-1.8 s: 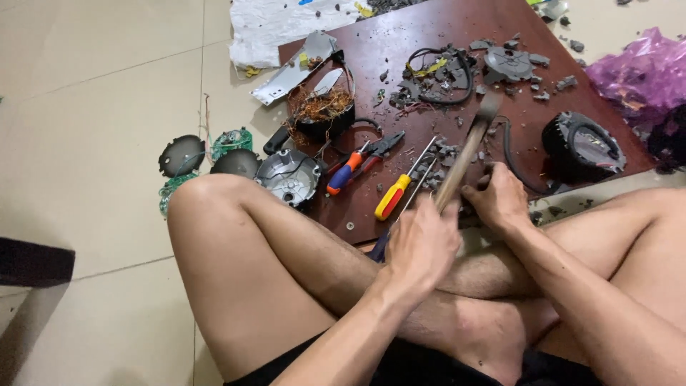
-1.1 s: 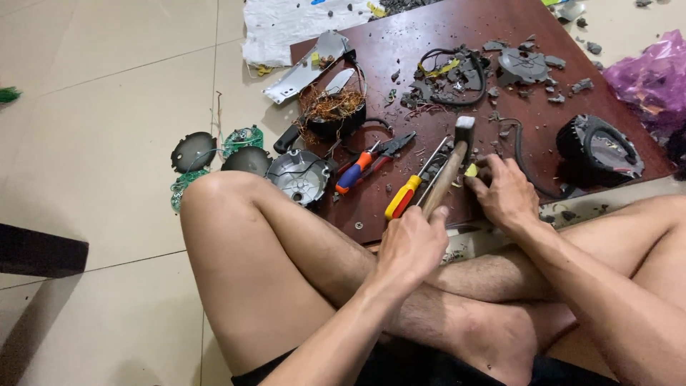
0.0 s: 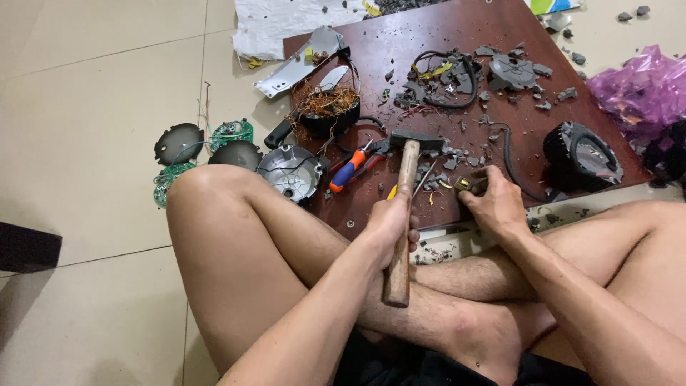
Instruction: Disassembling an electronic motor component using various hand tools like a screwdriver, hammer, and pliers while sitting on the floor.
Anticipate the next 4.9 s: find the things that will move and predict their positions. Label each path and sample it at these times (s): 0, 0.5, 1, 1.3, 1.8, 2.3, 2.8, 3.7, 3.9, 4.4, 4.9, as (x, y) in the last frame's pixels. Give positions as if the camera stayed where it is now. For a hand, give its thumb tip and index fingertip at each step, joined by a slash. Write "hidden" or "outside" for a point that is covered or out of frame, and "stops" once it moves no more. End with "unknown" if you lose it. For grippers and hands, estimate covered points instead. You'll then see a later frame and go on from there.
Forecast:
wooden-handled hammer: (404, 200) (380, 183) (380, 161) (387, 150) (416, 191) (409, 202) (409, 203) (410, 204) (410, 203) (415, 197) (457, 182)
blue and orange screwdriver: (349, 168) (349, 168) (383, 155) (404, 147) (537, 144) (537, 157) (530, 162) (523, 165) (520, 164) (499, 168) (502, 168)
left hand: (402, 186)/(412, 211) (375, 170)/(385, 190) (383, 154)/(390, 180) (387, 143)/(396, 168) (419, 190)/(426, 204) (414, 195)/(418, 215) (414, 195)/(419, 214) (413, 195)/(420, 216) (414, 194)/(421, 217) (434, 204)/(419, 208) (451, 201)/(440, 230)
right hand: (464, 196)/(475, 180) (422, 199)/(422, 191) (368, 188)/(356, 162) (404, 165)/(404, 151) (508, 177)/(523, 163) (502, 179)/(516, 162) (498, 179)/(510, 170) (495, 180)/(499, 176) (491, 181)/(492, 179) (477, 191)/(483, 181) (480, 189)/(484, 177)

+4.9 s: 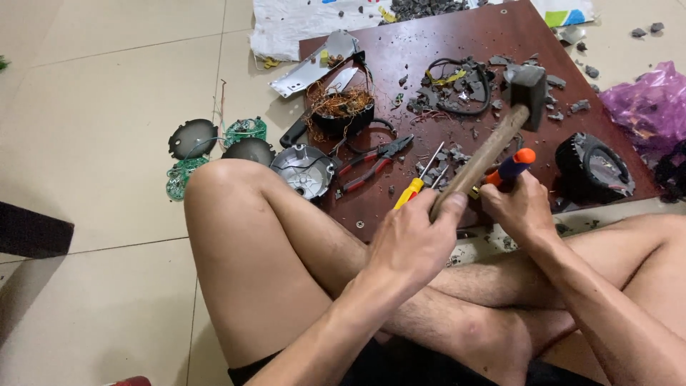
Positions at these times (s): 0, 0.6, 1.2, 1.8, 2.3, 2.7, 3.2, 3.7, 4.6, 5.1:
wooden-handled hammer: (467, 180) (485, 169) (529, 151) (534, 137) (486, 175) (410, 150) (394, 166) stops
blue and orange screwdriver: (508, 170) (508, 170) hidden hidden (506, 178) (499, 175) (474, 199) (446, 227) (433, 230) (438, 221)
small yellow-taped motor component: (476, 192) hidden hidden hidden hidden (472, 186) (477, 200) (475, 203) (471, 227) (475, 213)
left hand: (461, 200)/(447, 229) (468, 211)/(456, 197) (511, 187)/(473, 213) (528, 170)/(486, 187) (474, 198)/(454, 222) (421, 157)/(408, 171) (472, 201)/(454, 205) (445, 224)/(448, 236) (435, 225)/(428, 244) (449, 227)/(437, 237)
right hand: (485, 191)/(489, 179) (485, 193)/(489, 191) (489, 193)/(494, 187) (497, 186)/(493, 189) (486, 193)/(495, 194) (476, 190)/(482, 185) (468, 210)/(466, 179) (483, 190)/(471, 196) (466, 203)/(473, 235) (467, 197)/(472, 216)

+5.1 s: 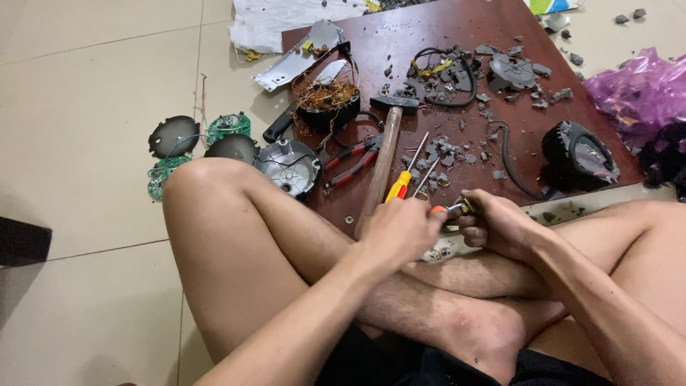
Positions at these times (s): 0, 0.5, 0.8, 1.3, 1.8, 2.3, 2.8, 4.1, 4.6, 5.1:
blue and orange screwdriver: (431, 216) (459, 217) (476, 217) (464, 217) (461, 218) (457, 218) (455, 219) hidden hidden (415, 199)
small yellow-taped motor component: (467, 207) (480, 203) (486, 199) (480, 203) (479, 207) (479, 210) (474, 210) (458, 203) (457, 198) (447, 208)
left hand: (441, 221)/(430, 232) (476, 208)/(469, 229) (466, 200)/(469, 215) (456, 201)/(460, 213) (467, 219)/(466, 226) (456, 219)/(456, 228) (455, 201)/(449, 213) (440, 195)/(432, 201) (434, 208)/(432, 205) (427, 209)/(415, 203)
right hand: (459, 191)/(465, 209) (479, 188)/(470, 210) (500, 182)/(487, 202) (482, 183)/(484, 207) (479, 183)/(469, 212) (472, 188)/(468, 209) (476, 194)/(472, 223) (451, 212)/(455, 204) (459, 202)/(462, 195) (448, 214)/(447, 202)

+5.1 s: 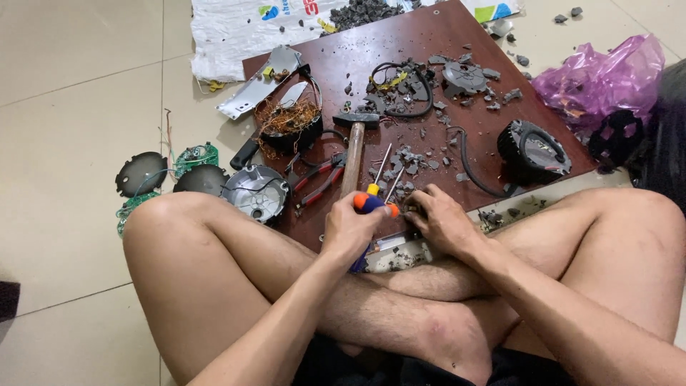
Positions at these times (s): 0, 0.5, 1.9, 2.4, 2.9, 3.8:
wooden-handled hammer: (350, 176) (350, 176) (354, 178) (355, 154) (397, 190) (416, 173)
blue and orange screwdriver: (375, 206) (392, 197) (420, 185) (423, 179) (432, 178) (439, 168)
left hand: (387, 215)/(377, 210) (405, 204)/(394, 199) (361, 210)/(346, 195) (372, 161)/(359, 177) (397, 215)/(389, 229) (424, 196)/(407, 203)
right hand: (412, 217)/(410, 206) (411, 218)/(413, 209) (408, 206)/(416, 204) (410, 202)/(416, 197) (412, 203)/(422, 199) (422, 192)/(416, 188)

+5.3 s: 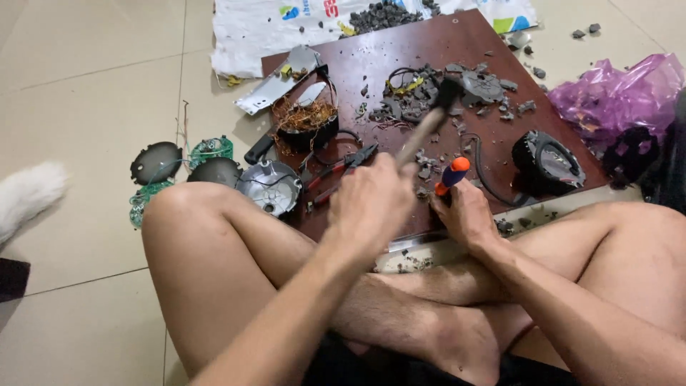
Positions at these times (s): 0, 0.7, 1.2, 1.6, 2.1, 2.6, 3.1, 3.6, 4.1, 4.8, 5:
wooden-handled hammer: (401, 161) (383, 176) stops
blue and orange screwdriver: (451, 177) (431, 201) (414, 223) (409, 226) (407, 228) (404, 228) (402, 227) (404, 222) (411, 217) (421, 211) (411, 205)
small yellow-taped motor component: hidden hidden (440, 218) (441, 221) (455, 221) (452, 221) (455, 219) (455, 213) (451, 212) (471, 199) (465, 200)
left hand: (413, 173)/(394, 186) (458, 218)/(442, 231) (427, 221)/(419, 221) (412, 215)/(407, 223) (402, 209)/(400, 223) (399, 212)/(399, 226) (398, 211)/(393, 222) (399, 204)/(395, 217) (425, 219)/(424, 227) (413, 192)/(411, 204) (421, 209)/(410, 212)
right hand: (433, 200)/(444, 197) (432, 225)/(440, 201) (437, 193)/(435, 214) (442, 205)/(442, 227) (434, 207)/(455, 225) (441, 215)/(454, 247) (441, 215)/(456, 248) (443, 200)/(458, 223) (446, 198)/(447, 227) (467, 189)/(477, 211) (462, 190)/(469, 211)

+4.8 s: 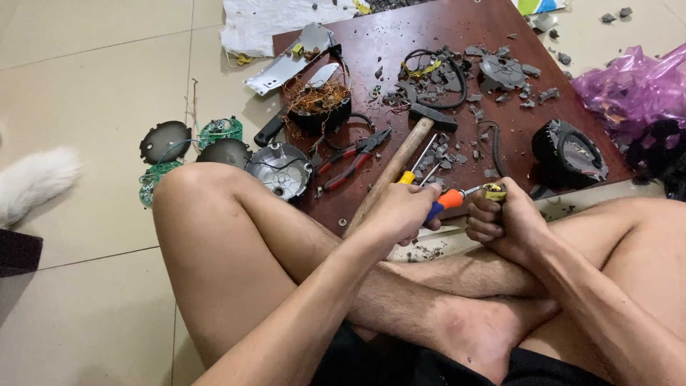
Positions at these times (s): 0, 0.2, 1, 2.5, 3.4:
blue and orange screwdriver: (442, 204) (434, 197) hidden hidden (455, 191)
small yellow-taped motor component: (494, 193) (488, 193) (444, 208) hidden hidden
left hand: (435, 184)/(431, 196) (445, 202)/(431, 204) (424, 213)/(414, 218) (472, 194)/(454, 196) (399, 165)/(397, 196)
right hand: (491, 183)/(501, 205) (485, 183)/(492, 206) (435, 215)/(443, 198) (446, 213)/(447, 215) (448, 204)/(453, 204)

